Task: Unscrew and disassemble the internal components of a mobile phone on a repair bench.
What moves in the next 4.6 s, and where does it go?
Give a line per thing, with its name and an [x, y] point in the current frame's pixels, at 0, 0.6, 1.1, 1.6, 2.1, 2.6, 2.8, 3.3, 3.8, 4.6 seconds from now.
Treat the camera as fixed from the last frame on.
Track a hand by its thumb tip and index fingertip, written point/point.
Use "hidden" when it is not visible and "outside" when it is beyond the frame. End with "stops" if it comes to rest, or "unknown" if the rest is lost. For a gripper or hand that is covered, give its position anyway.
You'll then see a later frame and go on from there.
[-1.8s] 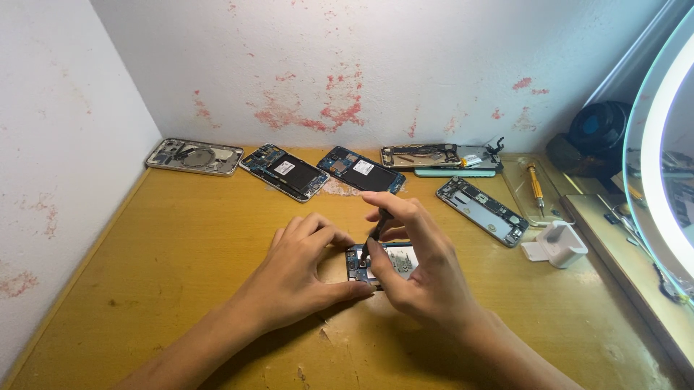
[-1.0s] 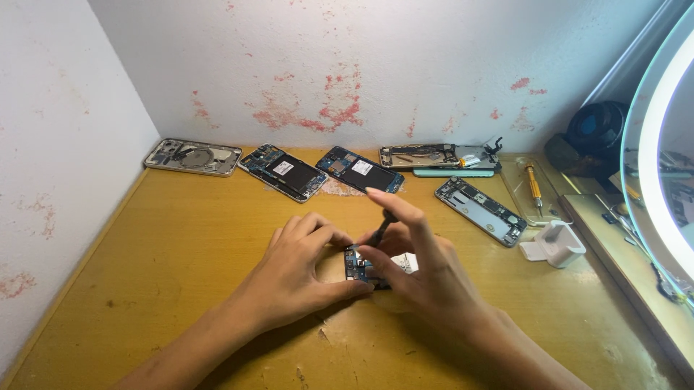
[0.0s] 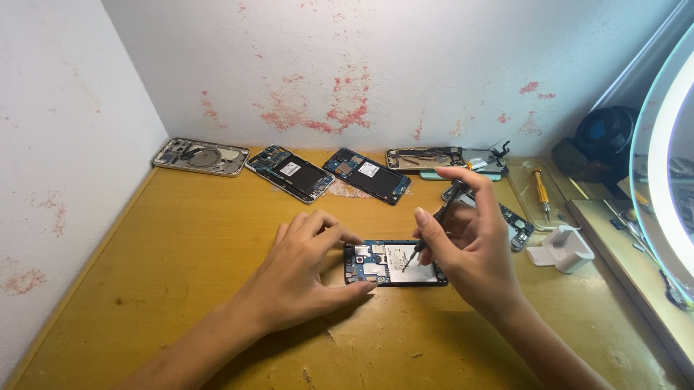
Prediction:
black precision screwdriver: [434, 225] [414, 233] [412, 233] [410, 235] [403, 239] [384, 244] [380, 247] [374, 250] [366, 250] [368, 245]
left hand: [367, 293]/[352, 246] [372, 294]/[366, 281] [371, 293]/[362, 282] [370, 291]/[361, 280] [368, 284]/[361, 275] [343, 247]/[342, 245] [345, 251]/[341, 246] [350, 259]/[340, 253] [353, 260]/[343, 257] [345, 262]/[338, 252]
right hand: [418, 218]/[438, 174] [399, 229]/[424, 185] [396, 233]/[422, 187] [391, 239]/[421, 189] [386, 250]/[416, 195] [368, 255]/[398, 202] [364, 259]/[389, 206] [358, 262]/[382, 210] [347, 264]/[360, 219] [347, 260]/[359, 216]

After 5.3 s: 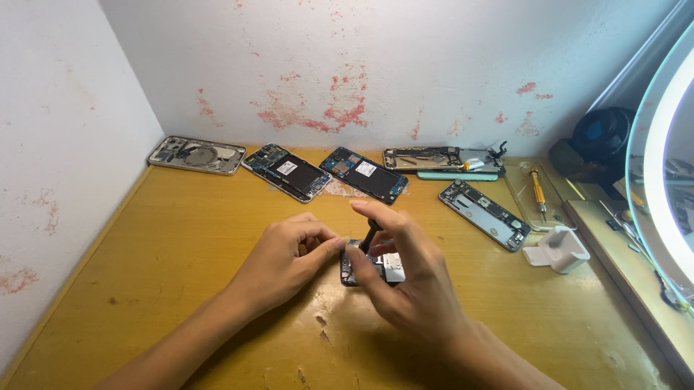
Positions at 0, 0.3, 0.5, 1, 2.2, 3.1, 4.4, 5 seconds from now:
black precision screwdriver: [367, 243] [358, 254] [364, 244] [363, 250] [399, 227] [411, 233] [396, 244] [399, 242]
left hand: [340, 244]/[338, 243] [339, 242]/[341, 240] [339, 247]/[338, 241] [346, 252]/[336, 248] [357, 271]/[341, 265] [363, 293]/[355, 242] [352, 289]/[345, 243] [353, 287]/[342, 240]
right hand: [349, 252]/[361, 201] [339, 266]/[350, 219] [351, 256]/[361, 205] [344, 263]/[356, 209] [379, 236]/[420, 180] [392, 238]/[424, 185] [380, 256]/[392, 203] [375, 255]/[401, 198]

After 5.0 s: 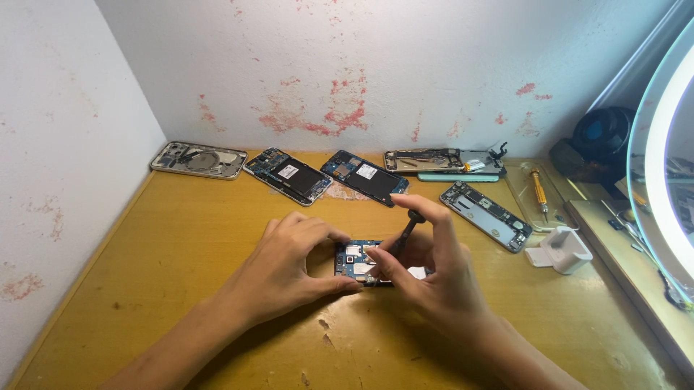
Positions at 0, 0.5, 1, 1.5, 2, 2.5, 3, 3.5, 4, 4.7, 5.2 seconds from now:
black precision screwdriver: [398, 244] [390, 252] [410, 233] [411, 234] [403, 241] [399, 246] [403, 242] [397, 246] [406, 237] stops
left hand: [353, 289]/[342, 242] [350, 290]/[344, 247] [362, 303]/[357, 264] [363, 293]/[360, 283] [362, 295]/[357, 284] [361, 290]/[356, 279] [362, 294]/[362, 254] [361, 292]/[361, 253] [365, 298]/[367, 259] [362, 290]/[357, 279] [364, 291]/[361, 269]
right hand: [375, 257]/[400, 200] [366, 271]/[381, 210] [386, 236]/[416, 187] [388, 235]/[419, 188] [378, 253]/[409, 199] [377, 257]/[409, 201] [380, 249]/[404, 197] [375, 256]/[398, 203] [384, 246]/[413, 192] [380, 253]/[411, 197] [382, 248]/[411, 195]

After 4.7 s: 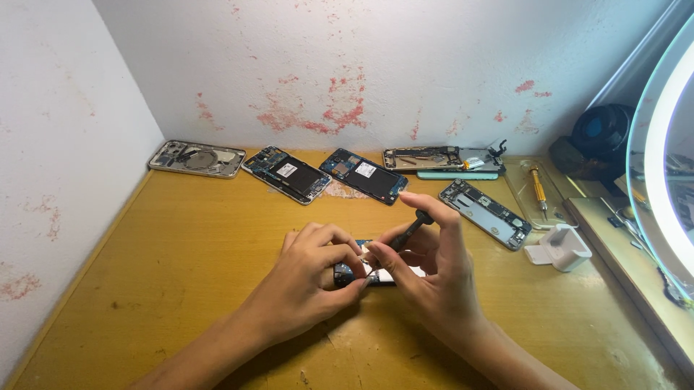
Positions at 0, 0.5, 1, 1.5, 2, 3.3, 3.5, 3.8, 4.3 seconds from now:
black precision screwdriver: [400, 241] [403, 240] [402, 241] [400, 243] [390, 251] [385, 253] [390, 244] [388, 247] [481, 184]
opened blue phone with white battery bay: [383, 263] [383, 263] [383, 263] [383, 263] [383, 263] [383, 263] [383, 263] [383, 263] [340, 253]
left hand: [360, 290]/[355, 279] [362, 291]/[359, 269] [361, 292]/[360, 258] [361, 290]/[360, 256] [363, 289]/[360, 256] [362, 289]/[359, 253] [362, 289]/[358, 253] [363, 289]/[360, 251] [317, 273]/[324, 233]
right hand: [378, 253]/[409, 196] [379, 247]/[409, 194] [380, 248]/[403, 194] [378, 251]/[401, 197] [366, 262]/[384, 207] [381, 274]/[377, 209] [381, 257]/[385, 205] [368, 257]/[382, 207] [464, 197]/[437, 181]

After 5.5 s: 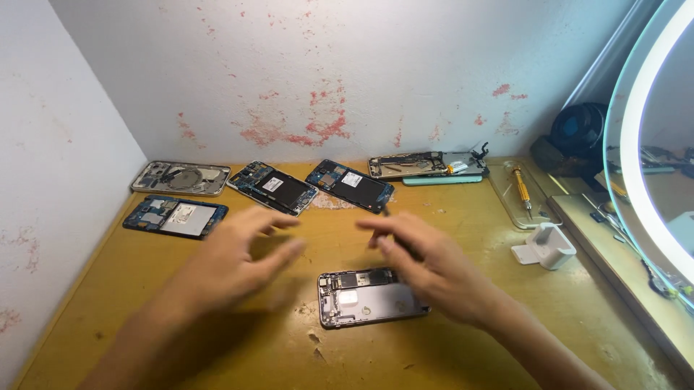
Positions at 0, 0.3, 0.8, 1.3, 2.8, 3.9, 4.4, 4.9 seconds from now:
black precision screwdriver: [386, 233] [422, 215] [411, 219] [407, 224] [394, 230] stops
opened silver iPhone chassis with logic board: [374, 296] [365, 287] [336, 266] stops
left hand: [301, 249]/[295, 228] [361, 321]/[348, 264] [333, 298]/[324, 247] [333, 298]/[324, 245] [333, 300]/[324, 246] [334, 302]/[325, 249] stops
right hand: [381, 247]/[361, 223] [412, 221]/[418, 171] [395, 233]/[423, 174] [392, 235]/[416, 180] [378, 238]/[392, 190] [382, 238]/[393, 188] [395, 225]/[396, 186] [383, 238]/[389, 187]

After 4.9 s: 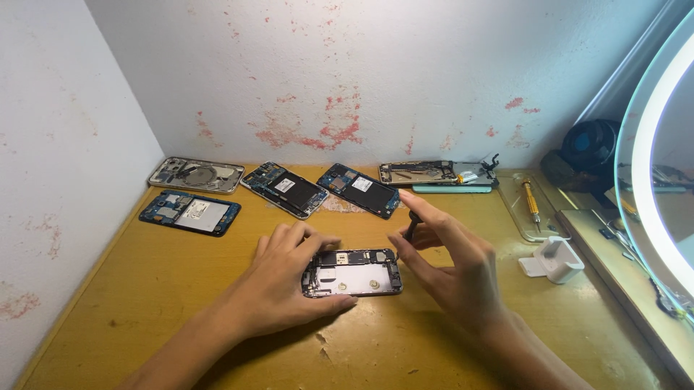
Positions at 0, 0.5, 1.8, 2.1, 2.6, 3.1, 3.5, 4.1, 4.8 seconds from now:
left hand: [348, 306]/[336, 249] [365, 297]/[362, 258] [357, 286]/[351, 247] [359, 287]/[353, 246] [362, 283]/[354, 276] [348, 272]/[338, 268] stops
right hand: [395, 241]/[404, 191] [404, 230]/[416, 185] [400, 236]/[427, 182] [403, 233]/[430, 179] [398, 237]/[429, 184] [400, 236]/[421, 186] [394, 240]/[412, 192] [401, 245]/[406, 197] [399, 240]/[403, 199]

